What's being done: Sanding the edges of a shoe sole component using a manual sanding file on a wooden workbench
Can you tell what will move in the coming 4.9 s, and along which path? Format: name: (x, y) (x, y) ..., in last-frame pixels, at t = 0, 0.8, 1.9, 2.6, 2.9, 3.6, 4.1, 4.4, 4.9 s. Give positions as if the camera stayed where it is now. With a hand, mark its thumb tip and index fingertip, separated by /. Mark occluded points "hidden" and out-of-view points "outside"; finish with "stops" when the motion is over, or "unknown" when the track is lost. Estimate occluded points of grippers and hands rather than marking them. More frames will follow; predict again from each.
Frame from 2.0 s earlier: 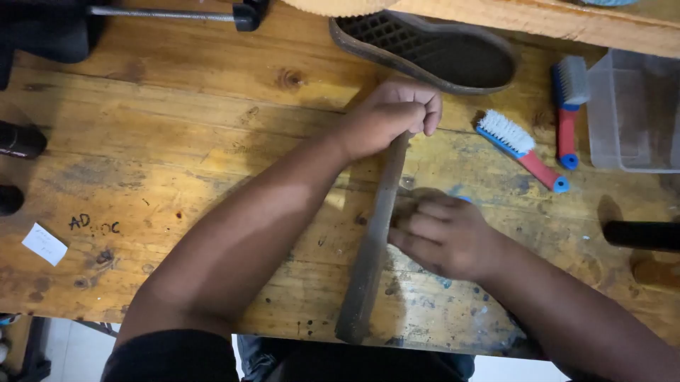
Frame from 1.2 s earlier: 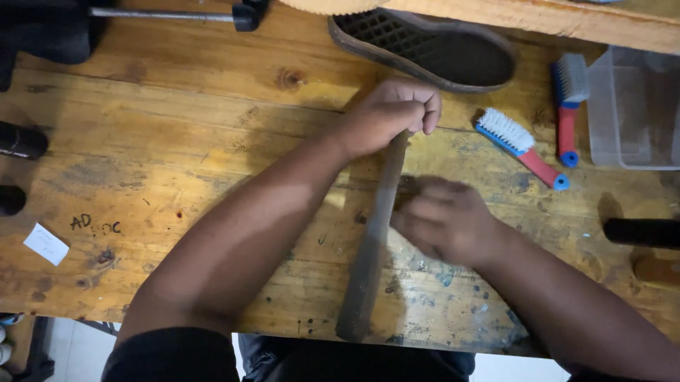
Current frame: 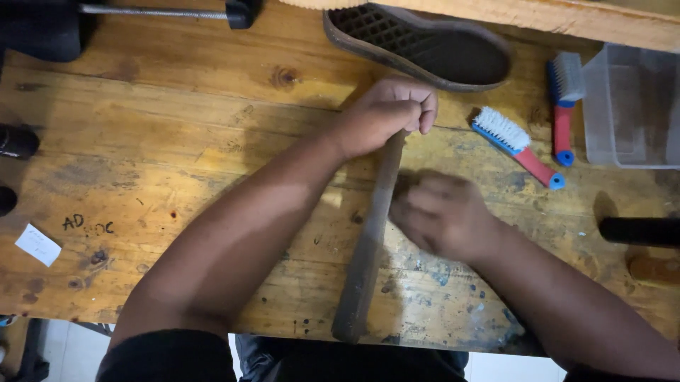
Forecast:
small dark sole piece: (399, 189) (398, 204) (397, 210) (397, 206) (400, 187) (401, 183) (398, 210) (398, 206) (399, 192)
right hand: (392, 216)/(393, 217) (387, 231)/(382, 229) (388, 235)/(385, 235) (388, 232)/(388, 235) (392, 212)/(391, 212) (392, 205)/(394, 209) (386, 232)/(389, 232) (389, 231)/(389, 230) (392, 221)/(392, 222)

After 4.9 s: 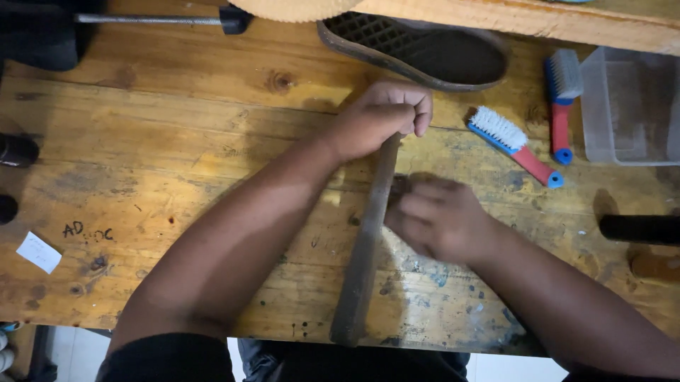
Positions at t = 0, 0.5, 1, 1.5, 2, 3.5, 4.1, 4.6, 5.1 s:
small dark sole piece: (396, 193) (398, 184) (395, 210) (397, 190) (397, 188) (396, 190) (400, 179) (395, 190) (395, 204)
right hand: (389, 223)/(389, 224) (388, 203)/(397, 209) (382, 236)/(388, 235) (390, 217)/(399, 219) (388, 216)/(393, 217) (391, 216)/(395, 220) (392, 197)/(401, 204) (385, 214)/(393, 221) (383, 226)/(388, 230)

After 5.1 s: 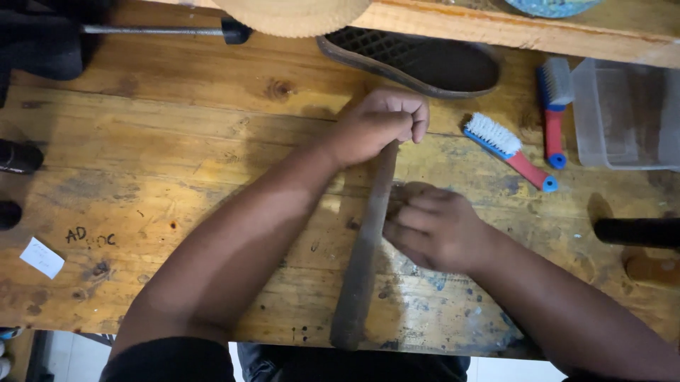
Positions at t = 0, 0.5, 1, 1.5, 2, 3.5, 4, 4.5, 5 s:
small dark sole piece: (393, 209) (397, 187) (393, 207) (394, 207) (397, 186) (395, 192) (391, 210) (398, 183) (395, 189)
right hand: (381, 231)/(386, 235) (388, 204)/(395, 210) (382, 230)/(385, 232) (382, 232)/(386, 235) (389, 203)/(395, 208) (386, 213)/(400, 223) (381, 233)/(384, 237) (387, 206)/(394, 212) (387, 206)/(397, 213)

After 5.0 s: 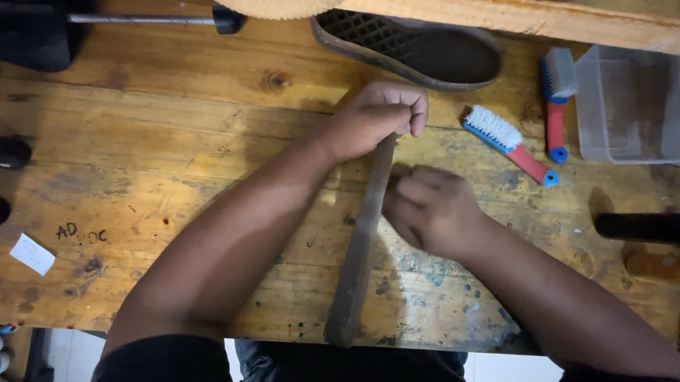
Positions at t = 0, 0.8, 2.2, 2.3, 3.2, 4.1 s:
small dark sole piece: (393, 185) (390, 195) (393, 188) (388, 209) (392, 188) (390, 192)
right hand: (385, 202)/(395, 209) (380, 221)/(384, 224) (384, 212)/(394, 217) (374, 232)/(381, 235) (386, 214)/(394, 217) (381, 216)/(390, 222)

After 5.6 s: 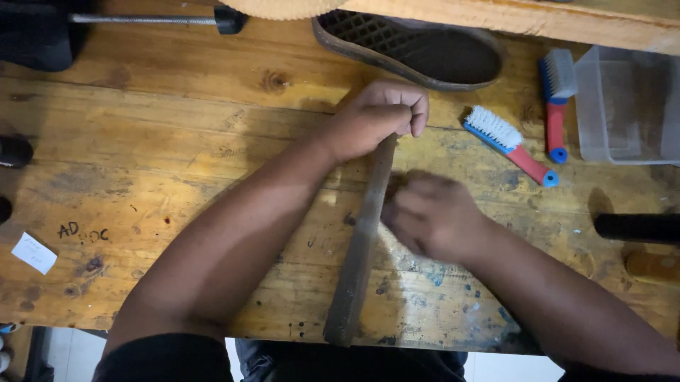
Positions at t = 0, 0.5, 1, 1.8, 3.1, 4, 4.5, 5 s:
small dark sole piece: (392, 192) (388, 211) (396, 181) (394, 185) (390, 206) (394, 183) (389, 206) (392, 189)
right hand: (385, 217)/(392, 222) (381, 233)/(384, 237) (390, 199)/(402, 206) (388, 206)/(400, 215) (380, 225)/(389, 230) (387, 208)/(399, 216) (375, 228)/(377, 231) (384, 215)/(393, 220)

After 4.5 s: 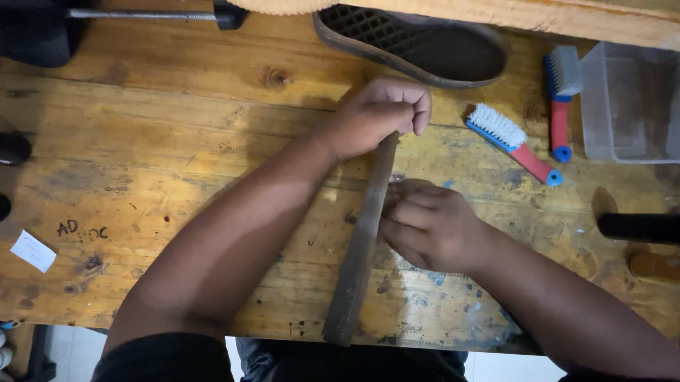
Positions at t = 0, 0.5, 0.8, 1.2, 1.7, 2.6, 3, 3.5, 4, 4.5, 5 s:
small dark sole piece: (390, 205) (394, 187) (391, 215) (393, 196) (394, 186) (393, 199) (393, 196) (391, 190) (390, 205) (393, 188) (387, 219)
right hand: (376, 227)/(378, 229) (385, 213)/(394, 218) (383, 244)/(389, 241) (383, 222)/(394, 227) (384, 209)/(394, 216) (383, 226)/(391, 229) (384, 215)/(393, 223) (385, 214)/(388, 218) (382, 230)/(385, 232) (388, 206)/(397, 214) (380, 243)/(386, 243)

